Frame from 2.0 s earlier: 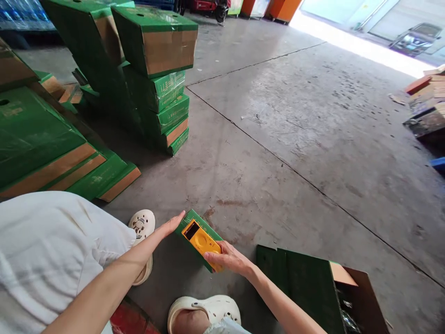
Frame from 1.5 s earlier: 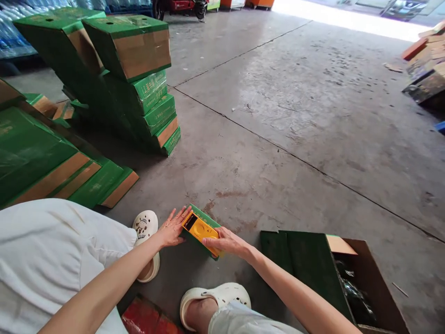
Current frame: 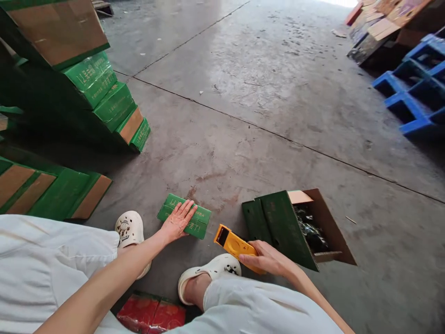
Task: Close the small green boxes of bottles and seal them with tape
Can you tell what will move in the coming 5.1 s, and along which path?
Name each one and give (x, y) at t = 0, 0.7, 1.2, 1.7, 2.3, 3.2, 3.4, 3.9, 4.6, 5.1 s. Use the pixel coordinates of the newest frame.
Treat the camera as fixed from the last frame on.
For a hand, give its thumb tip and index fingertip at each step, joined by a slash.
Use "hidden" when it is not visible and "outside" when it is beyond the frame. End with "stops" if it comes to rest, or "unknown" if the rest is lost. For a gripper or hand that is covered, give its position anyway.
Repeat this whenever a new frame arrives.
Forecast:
yellow tape dispenser: (236, 248) (239, 248) (235, 241) (219, 231) (220, 234) (230, 231) (237, 224) (222, 229) (225, 239) (223, 235)
small green box of bottles: (184, 216) (184, 218) (184, 218) (184, 219) (189, 221) (188, 217) (190, 207) (193, 213) stops
left hand: (185, 232)/(197, 206) (200, 238)/(216, 215) (198, 238)/(216, 215) (199, 239)/(214, 214) (182, 224)/(180, 199) (179, 231)/(198, 205) (191, 222)/(185, 195) (199, 199)/(198, 209) (182, 192)/(179, 194) (183, 192)/(180, 196)
right hand: (240, 258)/(249, 261) (248, 265)/(258, 268) (231, 243)/(240, 247) (212, 231)/(217, 229) (216, 239)/(222, 236) (227, 232)/(232, 240) (234, 228)/(234, 235) (230, 235)/(225, 241) (229, 248)/(231, 253) (224, 242)/(226, 248)

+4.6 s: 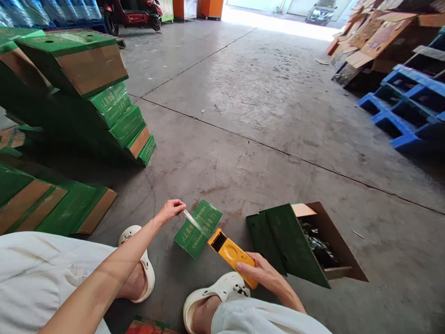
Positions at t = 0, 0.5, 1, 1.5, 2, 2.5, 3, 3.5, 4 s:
yellow tape dispenser: (232, 255) (230, 252) (229, 251) (224, 249) (219, 248) (222, 251) (225, 254) (206, 234) (200, 228)
small green box of bottles: (197, 228) (197, 228) (197, 228) (197, 229) (195, 223) (190, 219) (187, 218) (179, 211) (176, 204)
left hand: (187, 206)/(183, 209) (188, 207)/(184, 211) (188, 213)/(187, 207) (194, 211)/(190, 205) (192, 248)/(195, 218) (184, 236)/(185, 206) (177, 227)/(179, 200) (171, 212)/(169, 197) (177, 224)/(174, 197)
right hand: (237, 265)/(239, 270) (232, 259)/(233, 265) (228, 255)/(231, 262) unknown

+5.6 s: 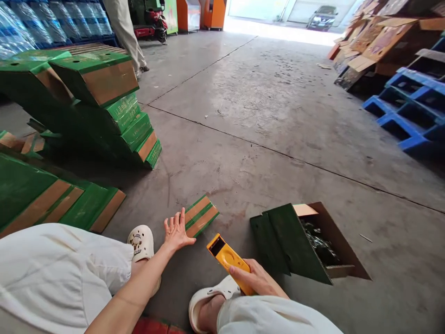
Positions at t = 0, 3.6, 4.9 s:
yellow tape dispenser: (229, 262) (223, 235) (224, 235)
small green box of bottles: (195, 219) (188, 202) outside
left hand: (191, 239)/(183, 209) (197, 213)/(195, 191) outside
right hand: (229, 268)/(236, 278) (218, 225)/(222, 240) (218, 227)/(225, 241)

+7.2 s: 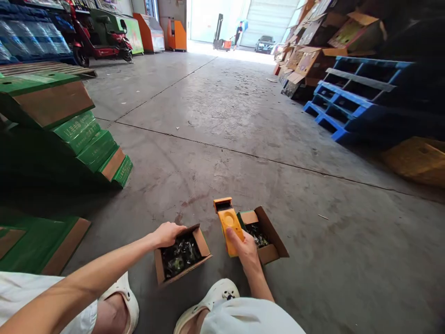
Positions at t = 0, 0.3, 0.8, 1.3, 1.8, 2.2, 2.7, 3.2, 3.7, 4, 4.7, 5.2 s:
yellow tape dispenser: (230, 226) (217, 226) (214, 233) (216, 228) (218, 224) (238, 212) (265, 233) (256, 241) (250, 249) stops
left hand: (176, 238)/(189, 228) (158, 230)/(161, 216) (176, 245)/(165, 232) (174, 242)/(156, 229) (156, 261)/(162, 234) (155, 254)/(164, 236) (157, 255)/(162, 234) (165, 253)/(171, 235) (167, 258)/(170, 237) (166, 258)/(171, 237) (169, 260)/(174, 241) (171, 261)/(178, 246)
right hand: (228, 226)/(229, 236) (209, 235)/(216, 237) (204, 247)/(210, 243) unknown

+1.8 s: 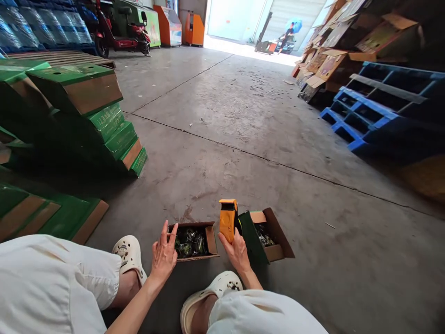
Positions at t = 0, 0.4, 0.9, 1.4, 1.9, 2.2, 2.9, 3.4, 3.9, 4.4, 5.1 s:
yellow tape dispenser: (229, 221) (250, 212) (273, 235) (264, 241) (257, 248) stops
left hand: (170, 249)/(176, 224) (168, 242)/(176, 227) (169, 243)/(175, 225) (178, 242)/(183, 227) (179, 247)/(181, 228) (178, 247)/(182, 229) (180, 249)/(185, 232) (182, 250)/(188, 237) (177, 246)/(181, 246) (179, 243)/(186, 233) (176, 249)/(186, 244)
right hand: (220, 234)/(225, 230) (243, 223)/(247, 220) (262, 243)/(266, 248) (251, 254)/(255, 256) (233, 234)/(236, 241) (199, 247)/(199, 242) (208, 249)/(204, 248) (194, 248)/(205, 239) (211, 237)/(207, 239) (196, 241)/(199, 230) (200, 239)/(198, 235)

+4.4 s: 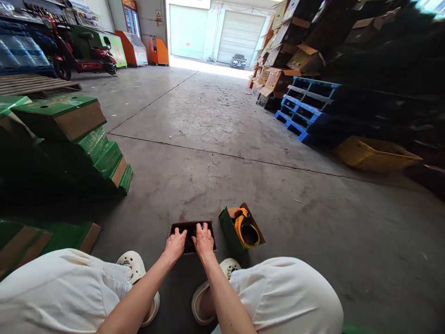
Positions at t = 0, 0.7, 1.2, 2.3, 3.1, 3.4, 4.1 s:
left hand: (181, 242)/(186, 232) (179, 248)/(188, 241) (178, 244)/(182, 237) (178, 240)/(186, 231) (184, 244)/(194, 238) (183, 243)/(192, 240) (184, 250)/(193, 242)
right hand: (196, 237)/(196, 226) (199, 234)/(196, 232) (202, 232)/(199, 230) (198, 237)/(197, 233) (199, 242)/(200, 233) (190, 251)/(193, 244) (192, 251)/(193, 255)

